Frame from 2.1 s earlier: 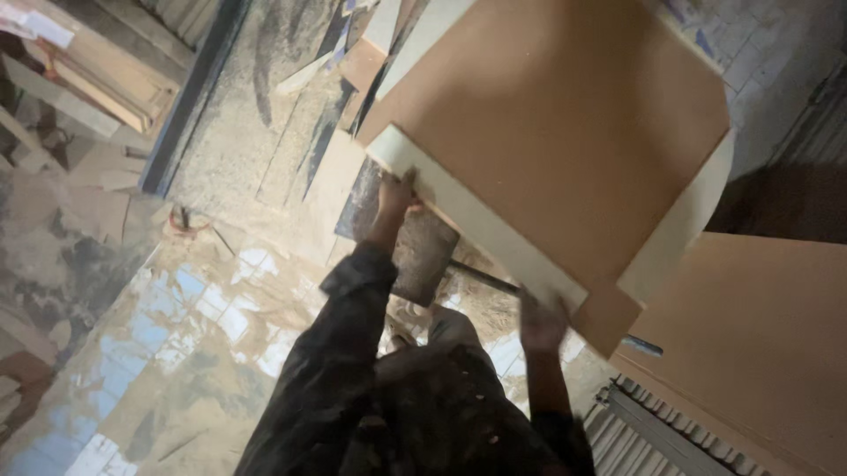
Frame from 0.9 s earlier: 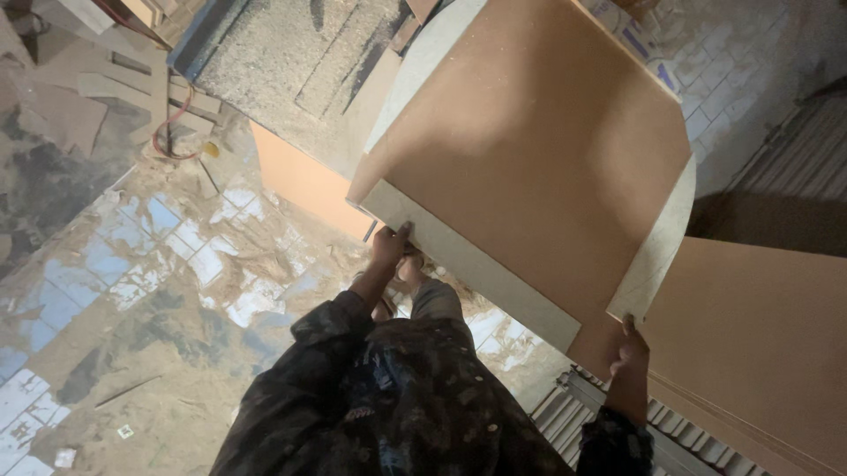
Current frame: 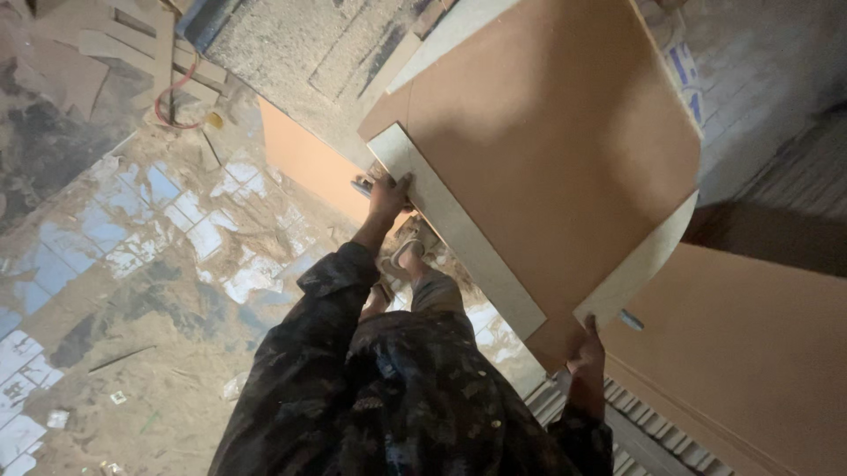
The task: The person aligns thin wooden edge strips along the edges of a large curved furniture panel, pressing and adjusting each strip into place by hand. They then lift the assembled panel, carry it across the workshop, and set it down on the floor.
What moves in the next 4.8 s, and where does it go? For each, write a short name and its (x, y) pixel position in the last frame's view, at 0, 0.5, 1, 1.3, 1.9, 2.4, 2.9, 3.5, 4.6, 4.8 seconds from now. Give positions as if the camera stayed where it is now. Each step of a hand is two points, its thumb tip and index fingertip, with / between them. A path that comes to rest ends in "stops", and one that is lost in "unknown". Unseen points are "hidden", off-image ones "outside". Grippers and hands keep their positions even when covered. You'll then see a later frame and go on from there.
large rounded brown panel with pale edge strips: (536, 148) (537, 146) (529, 150) (528, 146) (537, 142) (575, 100) (580, 106) (590, 95) (558, 152) (553, 156)
left hand: (414, 169)/(412, 183) (408, 164)/(410, 172) (418, 180)/(412, 189) (418, 164)/(410, 178) (421, 137)/(409, 144) (454, 73)/(437, 85) (457, 65)/(442, 66) (462, 52)/(449, 56) (421, 171)/(418, 186) (421, 162)/(418, 178)
right hand: (596, 311)/(571, 306) (595, 318)/(572, 313) (579, 317)/(556, 312) (556, 321)/(532, 313) (524, 308)/(508, 317) (558, 272)/(529, 261) (565, 274)/(538, 263) (546, 266)/(531, 260) (611, 284)/(596, 280) (606, 292)/(588, 286)

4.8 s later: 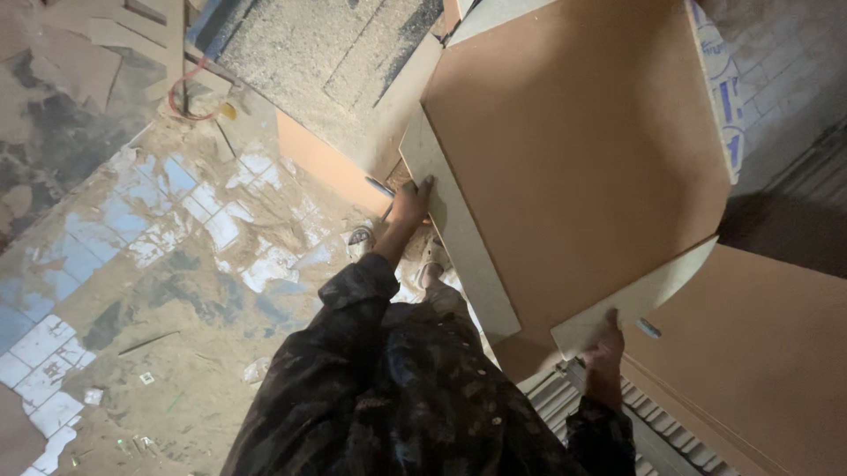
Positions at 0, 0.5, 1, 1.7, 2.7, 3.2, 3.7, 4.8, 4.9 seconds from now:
large rounded brown panel with pale edge strips: (572, 165) (568, 163) (566, 161) (567, 151) (582, 128) (595, 111) (582, 143) (577, 156) (578, 152)
left hand: (434, 171)/(431, 186) (432, 164)/(431, 176) (430, 142)/(424, 147) (445, 99)/(432, 126) (449, 114)/(436, 122) (465, 80)/(455, 92) (445, 106)/(439, 112) (417, 171)/(406, 185) (419, 165)/(408, 179)
right hand: (620, 304)/(601, 296) (611, 304)/(593, 302) (592, 308)/(571, 301) (571, 298)/(552, 288) (559, 286)/(542, 271) (572, 262)/(555, 243) (573, 304)/(560, 291) stops

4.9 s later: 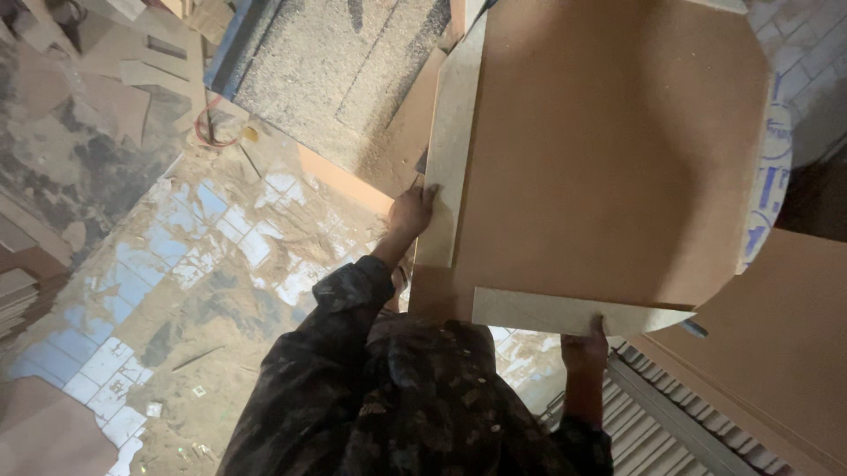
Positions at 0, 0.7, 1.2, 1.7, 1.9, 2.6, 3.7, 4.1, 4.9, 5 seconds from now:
large rounded brown panel with pale edge strips: (602, 152) (622, 137) (609, 154) (606, 151) (619, 142) (606, 155) (586, 154) (590, 151) (660, 87) (687, 69)
left hand: (437, 181)/(427, 194) (454, 145)/(438, 146) (436, 154)/(426, 166) (425, 161)/(417, 171) (433, 137)/(422, 149) (420, 124)/(409, 139) (412, 237)/(412, 237) (432, 219)/(429, 231) (479, 128)/(471, 142) (509, 82)/(496, 110)
right hand: (604, 311)/(591, 299) (614, 284)/(599, 273) (582, 315)/(571, 306) (580, 302)/(571, 289) (582, 288)/(574, 278) (550, 302)/(538, 289) (564, 307)/(558, 292) (553, 300)/(539, 288) (595, 232)/(588, 221) (609, 207)/(602, 197)

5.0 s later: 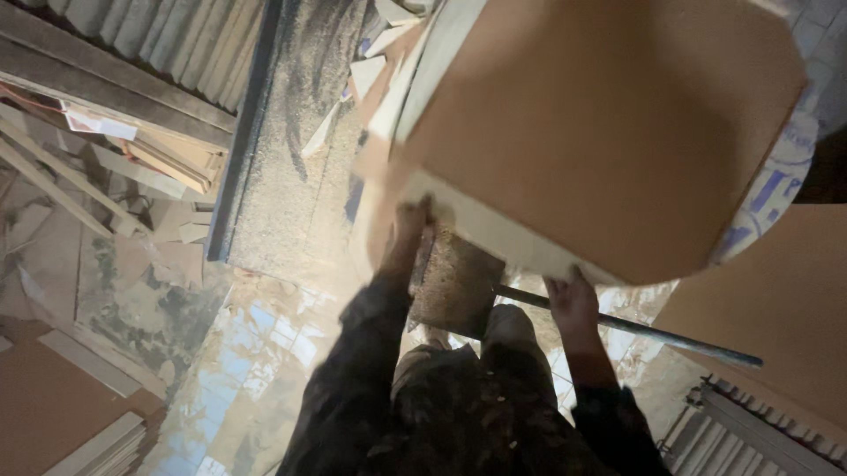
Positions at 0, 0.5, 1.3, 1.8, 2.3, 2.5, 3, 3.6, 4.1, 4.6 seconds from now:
large rounded brown panel with pale edge strips: (598, 116) (611, 143) (598, 216) (587, 217) (558, 210) (550, 197) (545, 206) (538, 203) (532, 204) (533, 210)
left hand: (439, 178)/(438, 202) (452, 216)/(455, 222) (391, 282)/(387, 283) (317, 168)/(244, 155) (423, 293)/(390, 293) (451, 296)/(449, 306) (459, 312)/(460, 318) (452, 310)/(456, 316) (441, 298)/(443, 308) (440, 301)/(440, 313)
right hand: (578, 258)/(571, 248) (627, 292)/(621, 278) (723, 383)/(742, 360) (722, 371)/(724, 374) (712, 332)/(710, 337) (684, 314)/(692, 323) (724, 310)/(714, 295) (717, 312)/(701, 307) (696, 320)/(683, 307) (689, 332)/(681, 318)

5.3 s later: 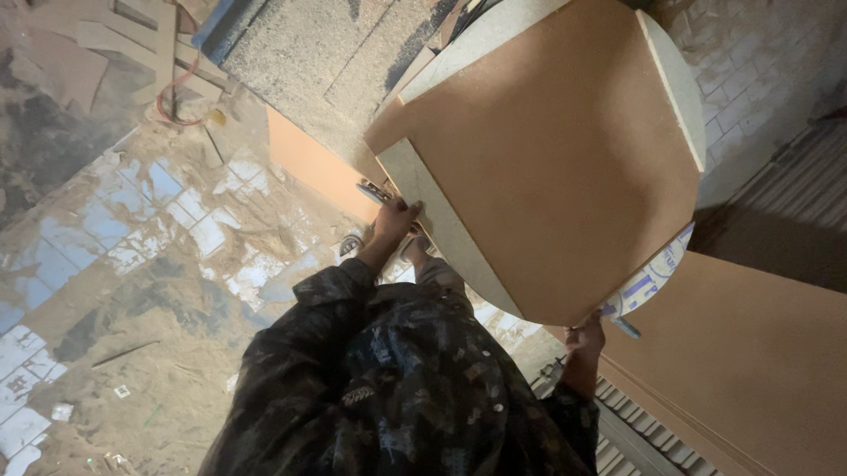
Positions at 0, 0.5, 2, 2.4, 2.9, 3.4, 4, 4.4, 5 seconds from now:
large rounded brown panel with pale edge strips: (540, 159) (542, 154) (618, 97) (582, 139) (554, 161) (551, 162) stops
left hand: (422, 201)/(419, 210) (420, 177)/(415, 190) (488, 54)/(477, 60) (439, 162)/(433, 175) (420, 190)/(417, 202) (417, 170)/(414, 181) (416, 178)/(414, 186) (420, 165)/(416, 180) (414, 177)/(411, 188)
right hand: (608, 299)/(591, 288) (593, 296)/(578, 292) (593, 237)/(608, 227) (629, 290)/(610, 277) (601, 304)/(594, 298) (586, 305)/(580, 296) (584, 307)/(584, 300) (591, 303)/(587, 299) (586, 302)/(579, 313)

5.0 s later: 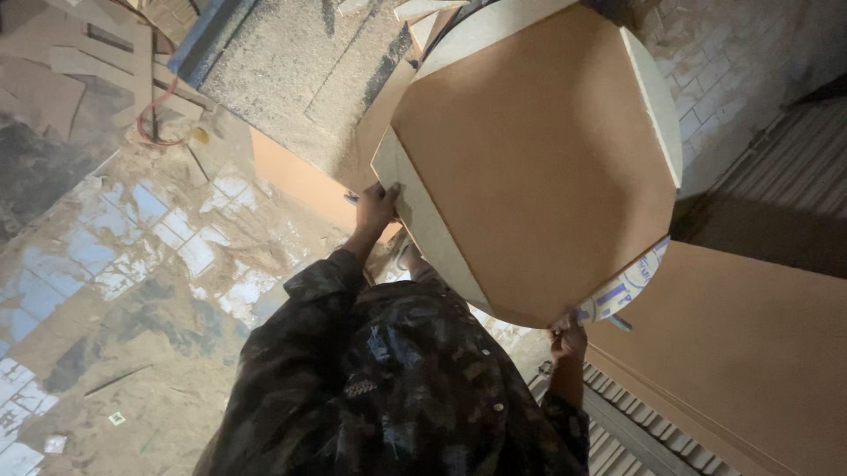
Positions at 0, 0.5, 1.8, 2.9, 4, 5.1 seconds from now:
large rounded brown panel with pale edge strips: (529, 161) (531, 159) (539, 149) (565, 121) (544, 159) (551, 164)
left hand: (400, 181)/(398, 193) (402, 164)/(396, 180) (410, 137)/(404, 149) (443, 66)/(424, 71) (409, 150)/(398, 147) (423, 106)/(413, 122)
right hand: (576, 294)/(570, 305) (566, 292)/(562, 305) (485, 298)/(498, 294) (498, 270)/(512, 258) (526, 306)/(516, 298) (505, 310)/(497, 302)

